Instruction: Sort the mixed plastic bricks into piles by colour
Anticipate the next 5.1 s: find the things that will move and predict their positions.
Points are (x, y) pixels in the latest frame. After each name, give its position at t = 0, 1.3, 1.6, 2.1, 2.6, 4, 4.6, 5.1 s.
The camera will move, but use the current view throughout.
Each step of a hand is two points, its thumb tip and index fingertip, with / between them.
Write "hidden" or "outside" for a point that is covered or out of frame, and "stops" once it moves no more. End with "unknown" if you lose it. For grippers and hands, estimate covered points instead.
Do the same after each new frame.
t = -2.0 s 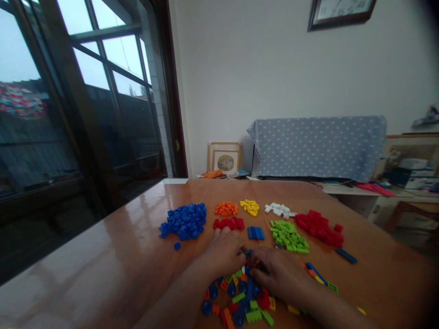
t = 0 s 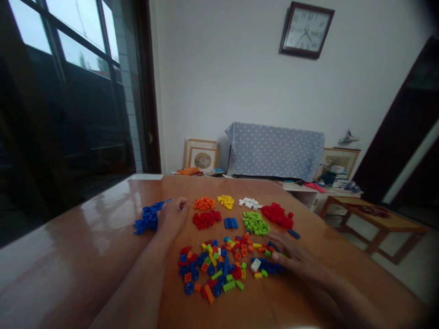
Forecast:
long blue brick: hidden hidden hidden hidden (240, 233) (244, 232) (234, 222) (235, 223)
right hand: (275, 255)/(268, 236) (248, 242)/(244, 228) (251, 239)/(247, 226) (241, 238)/(236, 226) (244, 235)/(241, 234) (249, 238)/(248, 239) (239, 222)/(238, 224) (241, 222)/(240, 224)

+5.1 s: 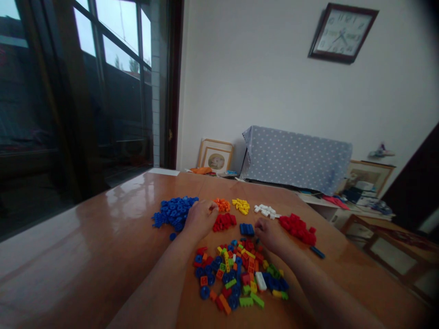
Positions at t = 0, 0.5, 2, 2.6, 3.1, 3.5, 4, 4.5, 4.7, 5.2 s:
left hand: (217, 209)/(218, 212) (222, 221)/(225, 225) (241, 235)/(244, 235) (232, 221)/(228, 219) (224, 327)/(215, 245) (240, 309)/(226, 244) (231, 274)/(219, 239) (202, 286)/(205, 279) (206, 303)/(210, 290) (206, 282)/(206, 274)
right hand: (259, 230)/(257, 232) (278, 259)/(278, 264) (273, 239)/(266, 233) (274, 267)/(272, 244) (253, 316)/(260, 257) unknown

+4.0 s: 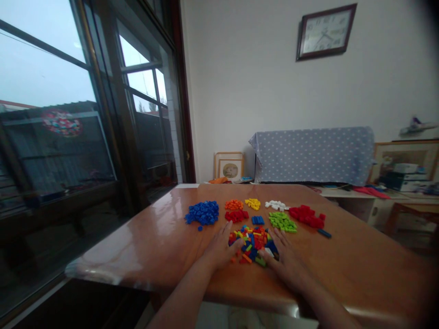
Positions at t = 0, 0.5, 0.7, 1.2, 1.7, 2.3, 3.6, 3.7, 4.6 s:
small blue brick: hidden (225, 251) (222, 253) hidden hidden hidden (212, 222) (211, 223) (200, 228)
left hand: (240, 242)/(232, 224) (223, 252)/(224, 249) (226, 261)/(228, 255) (225, 251)/(225, 248) (220, 249)/(222, 248) (225, 249)/(227, 244) (214, 225)/(213, 227) (206, 222)/(206, 226) (195, 224)/(194, 219)
right hand: (263, 254)/(270, 233) (269, 246)/(274, 234) stops

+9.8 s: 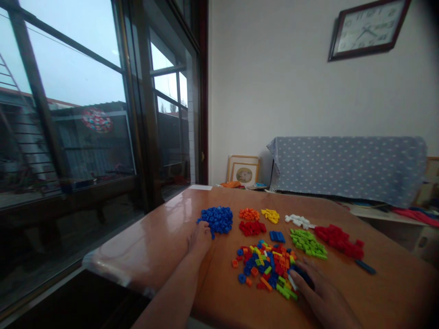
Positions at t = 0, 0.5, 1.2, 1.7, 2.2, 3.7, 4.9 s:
right hand: (295, 274)/(295, 265) (296, 275)/(295, 266) (297, 277)/(295, 265) (297, 275)/(296, 265) (315, 264)/(308, 258) (277, 295)/(282, 252) (290, 266)/(291, 252)

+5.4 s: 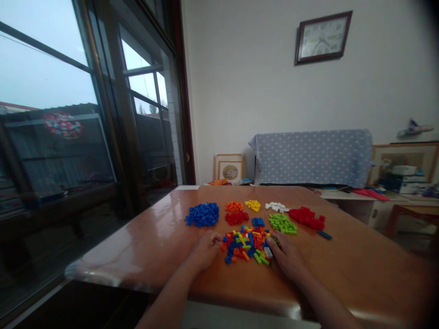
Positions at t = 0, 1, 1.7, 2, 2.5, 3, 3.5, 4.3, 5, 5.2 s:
round blue piece: (222, 239) (205, 234) hidden hidden hidden hidden hidden hidden hidden hidden
left hand: (219, 244)/(223, 242) (200, 232)/(201, 225) (202, 231)/(205, 225) (201, 230)/(202, 225) (207, 234)/(210, 228) (224, 238)/(224, 239) (207, 228)/(208, 230) (197, 228)/(198, 227) (205, 230)/(208, 228) (218, 242)/(221, 242)

